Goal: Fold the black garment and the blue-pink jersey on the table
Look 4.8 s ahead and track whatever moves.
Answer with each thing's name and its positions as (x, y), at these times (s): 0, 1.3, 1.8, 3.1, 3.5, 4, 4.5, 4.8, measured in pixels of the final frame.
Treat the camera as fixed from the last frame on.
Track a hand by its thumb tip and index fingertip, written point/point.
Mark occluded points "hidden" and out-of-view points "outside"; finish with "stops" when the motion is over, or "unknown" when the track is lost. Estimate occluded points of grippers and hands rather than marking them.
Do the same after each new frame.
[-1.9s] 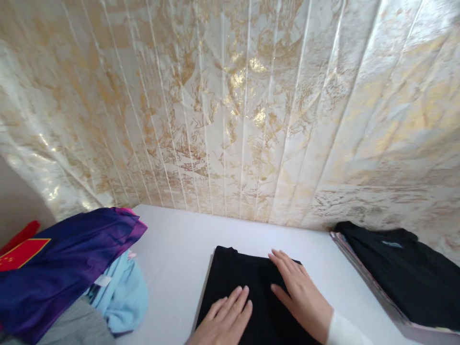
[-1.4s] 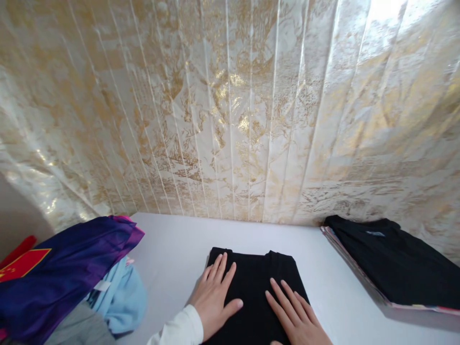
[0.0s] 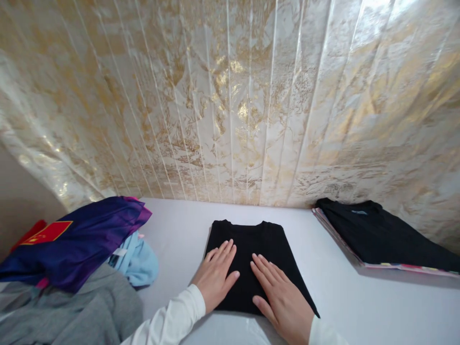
black T-shirt: (250, 263) (250, 263) (250, 263) (242, 258) (241, 256) (260, 262) stops
left hand: (237, 271)/(238, 248) (195, 296)/(193, 305) (241, 308)/(249, 280) (293, 272)/(283, 239) (292, 268)/(283, 240) (288, 222)/(279, 226) (285, 223)/(282, 221) (286, 223)/(284, 221)
right hand: (254, 294)/(248, 262) (218, 334)/(209, 279) (280, 255)/(274, 242) (281, 244)/(288, 250) (281, 230)/(283, 232) (285, 242)/(288, 244) (292, 269)/(301, 282) (294, 273)/(301, 279)

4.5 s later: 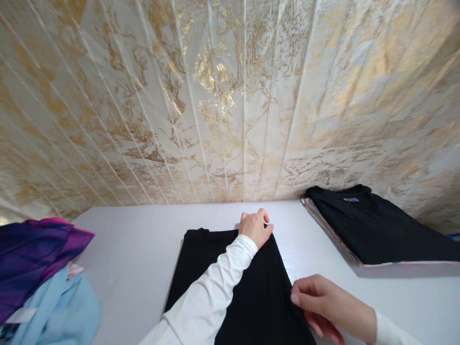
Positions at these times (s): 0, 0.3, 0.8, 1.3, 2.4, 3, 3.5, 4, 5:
black T-shirt: (243, 284) (243, 284) (244, 284) (246, 285) (230, 276) (220, 274) (226, 278) stops
left hand: (273, 226)/(269, 224) (274, 225)/(272, 223) (269, 224)/(271, 225) (271, 229)/(272, 229) (209, 275)/(199, 241) (196, 234)/(195, 235) (200, 248)/(199, 227) (212, 266)/(208, 239) (212, 287)/(200, 249)
right hand: (285, 298)/(296, 309) (288, 304)/(296, 304) (292, 306)/(301, 306) (306, 327)/(324, 343) (247, 290)/(246, 253) (244, 257)/(247, 230) unknown

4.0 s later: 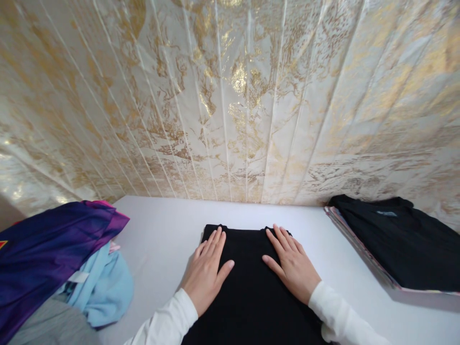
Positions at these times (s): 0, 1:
left hand: (231, 261)/(228, 235) (231, 281)/(221, 244)
right hand: (263, 255)/(267, 231) (264, 266)/(268, 234)

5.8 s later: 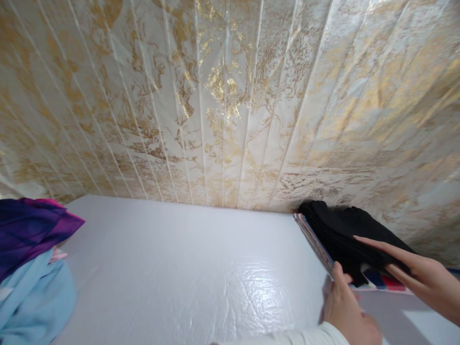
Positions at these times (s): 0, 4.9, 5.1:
blue-pink jersey: (30, 232) (30, 232) (230, 300)
left hand: (363, 328)/(336, 265) (115, 296)/(140, 272) (213, 284)/(216, 254)
right hand: (376, 266)/(354, 242) (312, 303)/(305, 292) (271, 276)/(264, 259)

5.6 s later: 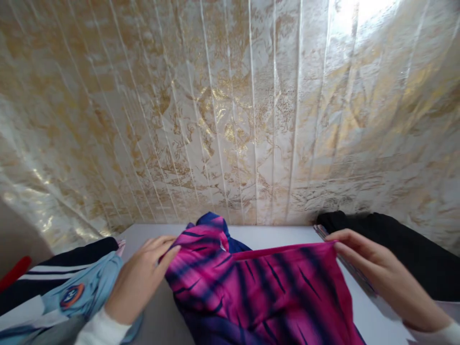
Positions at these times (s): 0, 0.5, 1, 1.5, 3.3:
blue-pink jersey: (266, 292) (239, 299) (234, 291) (243, 303) (235, 314)
left hand: (179, 250)/(181, 250) (148, 278)/(156, 264) (151, 267)/(153, 270) (150, 284)/(163, 276) (183, 291)/(189, 285)
right hand: (339, 248)/(331, 250) (329, 282)/(324, 276) (315, 250)/(319, 256) (338, 267)/(340, 266) unknown

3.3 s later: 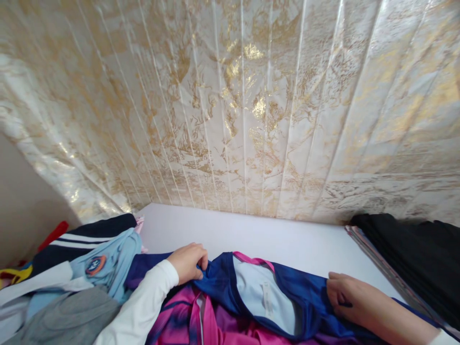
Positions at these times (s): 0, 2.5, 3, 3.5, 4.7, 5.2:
blue-pink jersey: (252, 309) (282, 269) (285, 268) (288, 266) (273, 292) (271, 289)
left hand: (197, 277)/(204, 272) (199, 183)/(193, 187) unknown

